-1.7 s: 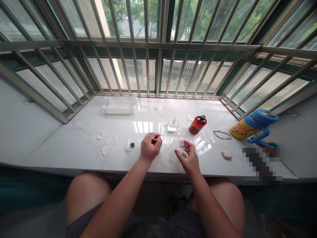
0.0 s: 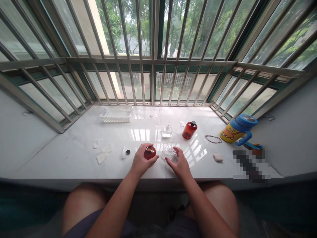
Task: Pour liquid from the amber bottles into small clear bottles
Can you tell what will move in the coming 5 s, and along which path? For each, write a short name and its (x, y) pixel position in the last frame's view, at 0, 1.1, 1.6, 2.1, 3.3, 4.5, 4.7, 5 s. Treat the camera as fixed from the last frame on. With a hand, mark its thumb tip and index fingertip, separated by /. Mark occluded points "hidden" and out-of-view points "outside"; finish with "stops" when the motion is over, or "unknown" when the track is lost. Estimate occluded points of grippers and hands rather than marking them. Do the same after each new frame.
amber bottle: (150, 153) (150, 153) (154, 188) (162, 207) (187, 164) (179, 162) stops
small clear square bottle: (170, 155) (170, 154) (167, 153) (167, 153) (160, 167) (155, 171) stops
left hand: (157, 156)/(153, 146) (156, 156)/(152, 146) (159, 202)/(163, 179) outside/(183, 193) (165, 177)/(160, 158) (162, 182)/(158, 160) stops
right hand: (167, 158)/(174, 148) (167, 158)/(174, 147) (172, 196)/(160, 177) unknown

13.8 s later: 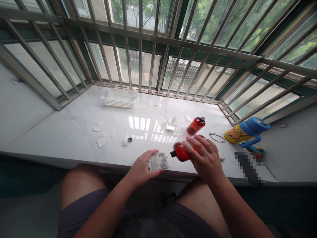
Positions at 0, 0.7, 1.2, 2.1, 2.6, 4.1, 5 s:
amber bottle: (187, 149) (186, 149) (185, 149) (183, 149) (182, 148) (176, 153) (192, 148)
small clear square bottle: (158, 162) (157, 162) (157, 162) (157, 162) (157, 162) (155, 161) (147, 128)
left hand: (162, 171)/(159, 152) (161, 171)/(159, 152) (161, 171)/(159, 152) (161, 171)/(159, 152) (161, 171)/(158, 152) (159, 170)/(156, 152) (152, 132)/(144, 124)
right hand: (190, 150)/(183, 144) (191, 149)/(182, 144) (190, 149)/(180, 144) (187, 149)/(177, 144) (185, 149)/(175, 145) (180, 154)/(173, 146) (186, 150)/(195, 144)

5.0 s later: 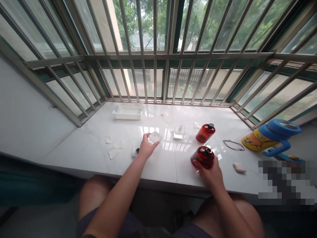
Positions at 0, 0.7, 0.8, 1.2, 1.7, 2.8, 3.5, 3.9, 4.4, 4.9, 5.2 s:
white tissue: (113, 153) (112, 153) (112, 154) (145, 170) (185, 172) (185, 166) (166, 153) (174, 170) (173, 144) (161, 153) (176, 144)
left hand: (158, 142)/(150, 135) (118, 159)/(118, 154) (118, 163)/(119, 157) (142, 183)/(149, 173) (183, 186)/(189, 178) (185, 177)/(189, 170) (165, 160)/(168, 154) (172, 181)/(179, 172) (177, 153)/(178, 147) (164, 162)/(166, 154) (180, 153)/(181, 148)

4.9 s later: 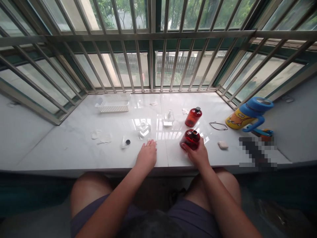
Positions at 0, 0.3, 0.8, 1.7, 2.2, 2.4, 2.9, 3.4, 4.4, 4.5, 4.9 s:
white tissue: (151, 142) (165, 131) (150, 166) (102, 150) stops
black bottle cap: (128, 142) (128, 142) (128, 142) (128, 142) (131, 140) (131, 139) (148, 141) (152, 142) (183, 133) (188, 130) hidden
white pump head with tube: (123, 143) (123, 143) (123, 143) (123, 143) (133, 143) (137, 144) (145, 144) (159, 144) (154, 143) stops
left hand: (155, 150)/(156, 143) (170, 140)/(171, 134) (146, 172)/(152, 169) (127, 148)/(128, 143) (131, 142)/(130, 136) (132, 141)/(132, 138) (148, 144)/(150, 139) (154, 145)/(155, 140) (188, 138)/(185, 133) (192, 135)/(191, 131) (196, 135)/(201, 131)

